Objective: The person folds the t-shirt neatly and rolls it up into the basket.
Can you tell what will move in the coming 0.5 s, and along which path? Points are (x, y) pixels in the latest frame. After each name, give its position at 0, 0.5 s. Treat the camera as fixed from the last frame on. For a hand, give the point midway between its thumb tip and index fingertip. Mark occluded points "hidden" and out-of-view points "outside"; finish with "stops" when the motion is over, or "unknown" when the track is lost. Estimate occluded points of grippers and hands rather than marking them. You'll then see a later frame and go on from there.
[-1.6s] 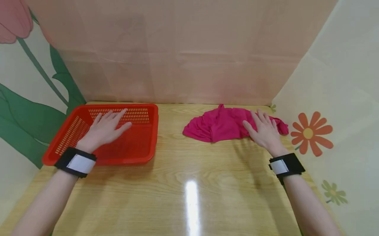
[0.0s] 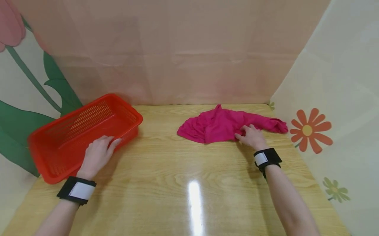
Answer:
red plastic basket: (84, 139) (76, 139)
left hand: (127, 142) (125, 126)

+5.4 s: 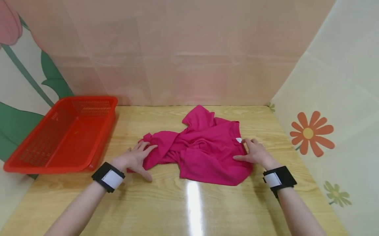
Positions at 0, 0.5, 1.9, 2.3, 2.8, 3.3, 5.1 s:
magenta t-shirt: (202, 149) (202, 147) (200, 139) (203, 138) (202, 137) (202, 138) (203, 133)
left hand: (165, 160) (154, 139) (170, 154) (151, 137) (148, 148) (155, 130) (136, 107)
right hand: (247, 153) (249, 152) (265, 157) (269, 146) (266, 143) (261, 144) unknown

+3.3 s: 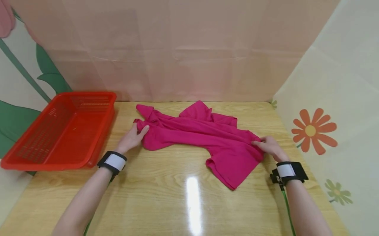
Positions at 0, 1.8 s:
left hand: (154, 127) (135, 104)

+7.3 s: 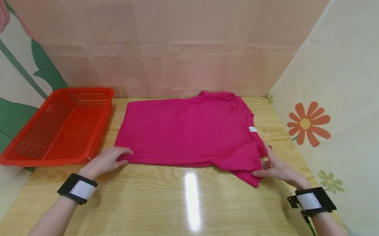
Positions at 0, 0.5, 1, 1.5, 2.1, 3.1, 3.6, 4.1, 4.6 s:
magenta t-shirt: (194, 133) (195, 141) (195, 141) (195, 142) (196, 140) (195, 145) stops
left hand: (140, 160) (135, 165) (139, 174) (141, 167) (138, 155) (126, 184) (141, 166) (150, 135) (150, 122)
right hand: (267, 155) (277, 173) (266, 165) (262, 178) (261, 181) (276, 195) (278, 191) (255, 139) (246, 124)

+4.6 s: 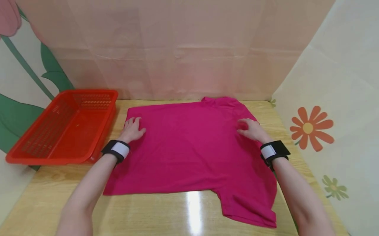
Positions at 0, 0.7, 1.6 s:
right hand: (247, 127) (253, 133) unknown

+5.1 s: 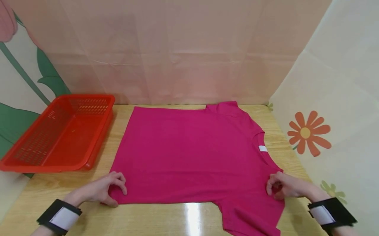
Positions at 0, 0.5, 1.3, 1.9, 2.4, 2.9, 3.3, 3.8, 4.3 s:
magenta t-shirt: (198, 157) (198, 157) (198, 157) (198, 157) (198, 158) (198, 157) (198, 157) (197, 152) (197, 149)
left hand: (132, 201) (123, 198) (129, 182) (124, 200) (122, 201) (120, 194) (119, 192) (119, 178) (122, 162)
right hand: (282, 196) (283, 203) (281, 187) (287, 199) (289, 201) (290, 196) (291, 193) (292, 180) (288, 165)

